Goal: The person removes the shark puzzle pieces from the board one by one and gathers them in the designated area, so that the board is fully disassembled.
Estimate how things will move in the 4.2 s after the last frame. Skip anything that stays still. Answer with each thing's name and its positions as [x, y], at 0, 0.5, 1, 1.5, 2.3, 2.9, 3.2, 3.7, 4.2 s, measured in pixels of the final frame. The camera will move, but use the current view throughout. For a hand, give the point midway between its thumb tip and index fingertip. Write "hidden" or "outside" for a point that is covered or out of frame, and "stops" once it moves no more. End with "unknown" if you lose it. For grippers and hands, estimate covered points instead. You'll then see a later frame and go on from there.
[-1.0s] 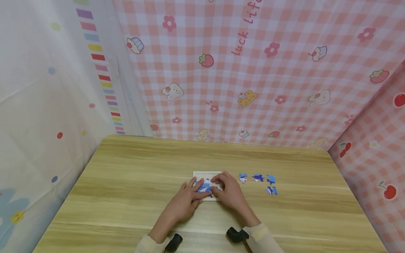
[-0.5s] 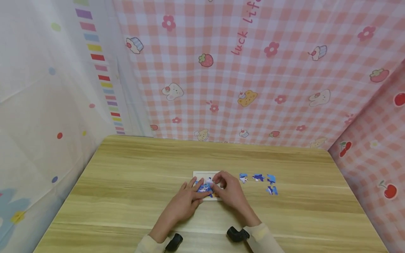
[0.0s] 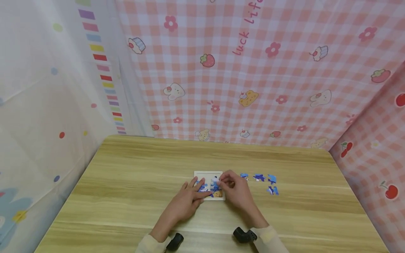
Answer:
blue and white puzzle piece: [215, 183] [229, 182] [242, 183] [254, 185] [258, 188] stops
right hand: [217, 179] [231, 178] [243, 179] [253, 181] [259, 183] [257, 181] [247, 181] [232, 183] [216, 182]

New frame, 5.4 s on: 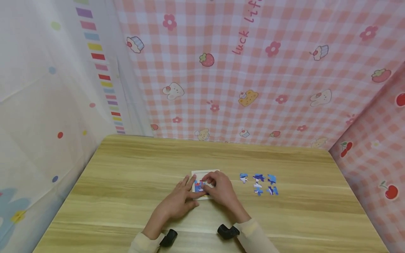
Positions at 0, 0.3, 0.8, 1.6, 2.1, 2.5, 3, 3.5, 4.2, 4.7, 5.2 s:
blue and red puzzle piece: [199, 185] [200, 184] [203, 181] [227, 182] [240, 184] [245, 190] stops
right hand: [202, 181] [202, 180] [205, 178] [229, 179] [240, 181] [245, 186] [245, 184] [238, 182] [218, 187] stops

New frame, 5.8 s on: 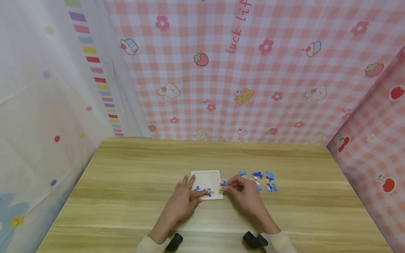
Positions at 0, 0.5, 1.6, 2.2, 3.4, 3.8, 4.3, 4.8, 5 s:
orange and blue corner puzzle piece: [223, 188] [239, 187] [270, 194] [275, 198] hidden [276, 199] stops
right hand: [224, 184] [239, 183] [268, 188] [272, 192] [253, 186] [236, 186] [215, 186] [208, 188] [208, 189]

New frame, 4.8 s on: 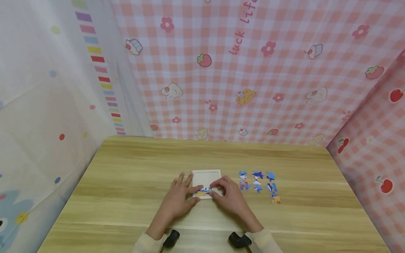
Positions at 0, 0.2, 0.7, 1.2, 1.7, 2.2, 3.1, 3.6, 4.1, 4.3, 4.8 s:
blue, white and yellow puzzle piece: [208, 191] [208, 191] [208, 191] [207, 189] [217, 187] [236, 186] [258, 196] stops
right hand: [210, 187] [209, 188] [209, 187] [209, 188] [219, 184] [239, 183] [259, 191] [259, 192] [252, 189] [245, 188] [227, 187]

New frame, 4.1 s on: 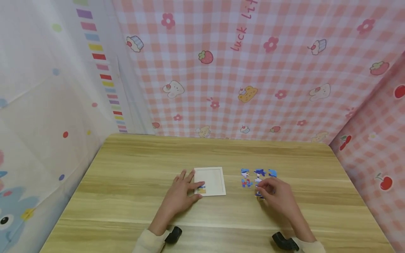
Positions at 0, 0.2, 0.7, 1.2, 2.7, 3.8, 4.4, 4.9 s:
blue and yellow corner puzzle piece: [201, 189] [201, 189] [201, 189] [201, 189] [202, 188] [226, 188] [239, 191] [246, 194]
right hand: [254, 186] [247, 185] [229, 184] [210, 183] [203, 186] [226, 185] [238, 188] [245, 189]

